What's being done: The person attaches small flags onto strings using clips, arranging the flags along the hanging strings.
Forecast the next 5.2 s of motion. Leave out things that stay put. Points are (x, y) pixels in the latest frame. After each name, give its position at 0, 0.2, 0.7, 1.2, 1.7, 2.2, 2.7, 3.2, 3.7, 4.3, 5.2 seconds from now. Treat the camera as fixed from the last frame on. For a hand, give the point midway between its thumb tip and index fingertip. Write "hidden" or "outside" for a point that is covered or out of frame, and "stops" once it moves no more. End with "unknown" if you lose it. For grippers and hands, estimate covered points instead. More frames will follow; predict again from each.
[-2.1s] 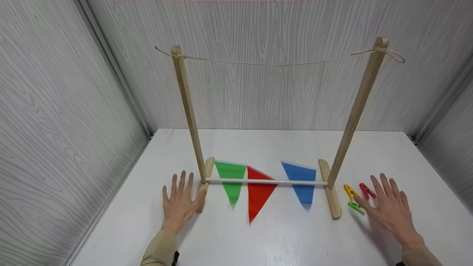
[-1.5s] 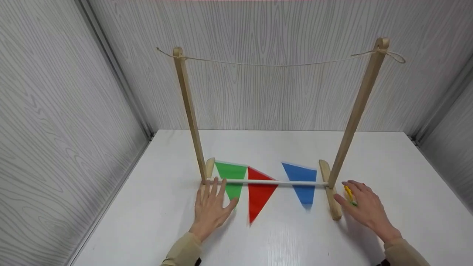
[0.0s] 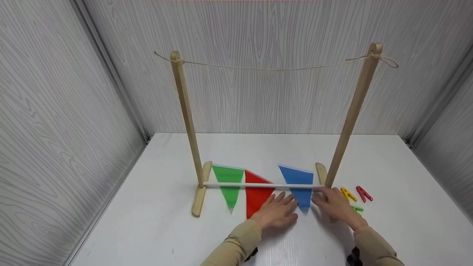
blue triangular flag: (299, 183) (299, 183) (302, 193) (303, 202) (303, 205) (308, 207) (310, 205) (308, 204) (308, 202) (304, 199) (301, 195)
right hand: (309, 190) (308, 191) (309, 193) (309, 195) (309, 200) (312, 198) (314, 189) (312, 186) (312, 184) (312, 184) (315, 177)

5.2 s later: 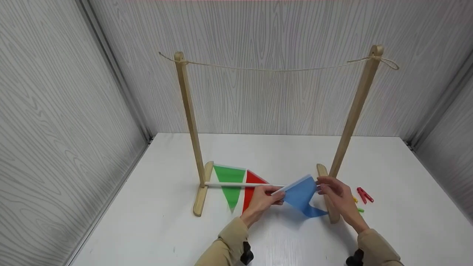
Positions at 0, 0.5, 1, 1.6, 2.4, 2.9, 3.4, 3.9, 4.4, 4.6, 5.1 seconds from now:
blue triangular flag: (302, 195) (298, 193) (293, 191) (293, 193) (293, 193) (293, 191) (294, 187) (296, 183) (297, 177) (298, 174) (303, 163)
yellow clothespin: (356, 200) (356, 200) (356, 200) (348, 196) (348, 195) (349, 190) (351, 180) (353, 170) (358, 168) (360, 164) (368, 143)
left hand: (282, 188) (276, 183) (270, 181) (269, 181) (269, 182) (269, 181) (270, 179) (271, 172) (273, 164) (275, 162) (277, 152)
right hand: (316, 178) (323, 178) (345, 184) (350, 192) (347, 196) (348, 191) (349, 180) (354, 167) (360, 158) (362, 151) (370, 133)

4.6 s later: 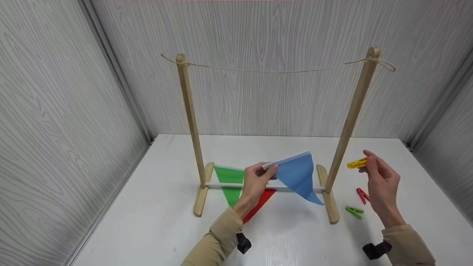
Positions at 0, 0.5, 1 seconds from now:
blue triangular flag: (298, 174) (303, 164) (306, 152)
yellow clothespin: (358, 164) (364, 142) (370, 117)
left hand: (275, 162) (277, 152) (280, 138)
right hand: (361, 152) (369, 134) (375, 109)

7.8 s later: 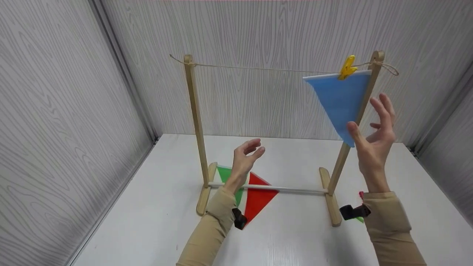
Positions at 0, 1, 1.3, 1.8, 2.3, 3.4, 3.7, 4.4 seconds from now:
red triangular flag: (258, 197) (258, 197) (258, 197) (259, 198) (264, 202) (269, 210) (270, 212) (270, 214)
left hand: (259, 141) (252, 181) (253, 188) (253, 194) (254, 196) (262, 203) stops
right hand: (356, 107) (305, 171) (292, 181) (287, 186) (284, 190) (282, 193) (283, 194) (279, 197)

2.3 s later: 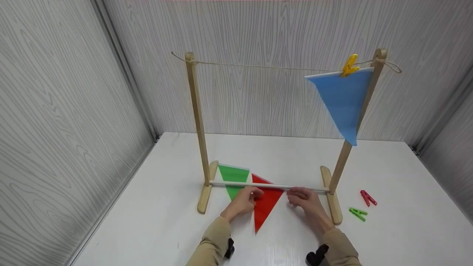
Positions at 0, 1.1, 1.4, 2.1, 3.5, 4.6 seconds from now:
red triangular flag: (265, 200) (270, 208) (271, 210) (271, 212) (280, 212) (279, 203)
left hand: (255, 195) (263, 201) (264, 201) (264, 203) (265, 193) (260, 179)
right hand: (285, 189) (283, 192) (284, 192) (280, 196) (288, 187) (288, 177)

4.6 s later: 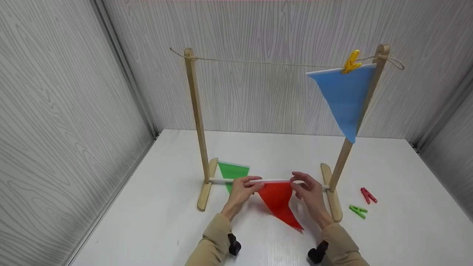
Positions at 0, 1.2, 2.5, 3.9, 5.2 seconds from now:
red triangular flag: (279, 200) (274, 193) stops
green clothespin: (358, 211) (358, 211) (361, 214) (350, 205) (349, 193)
right hand: (288, 175) (311, 175) (364, 201) (350, 203) (350, 189)

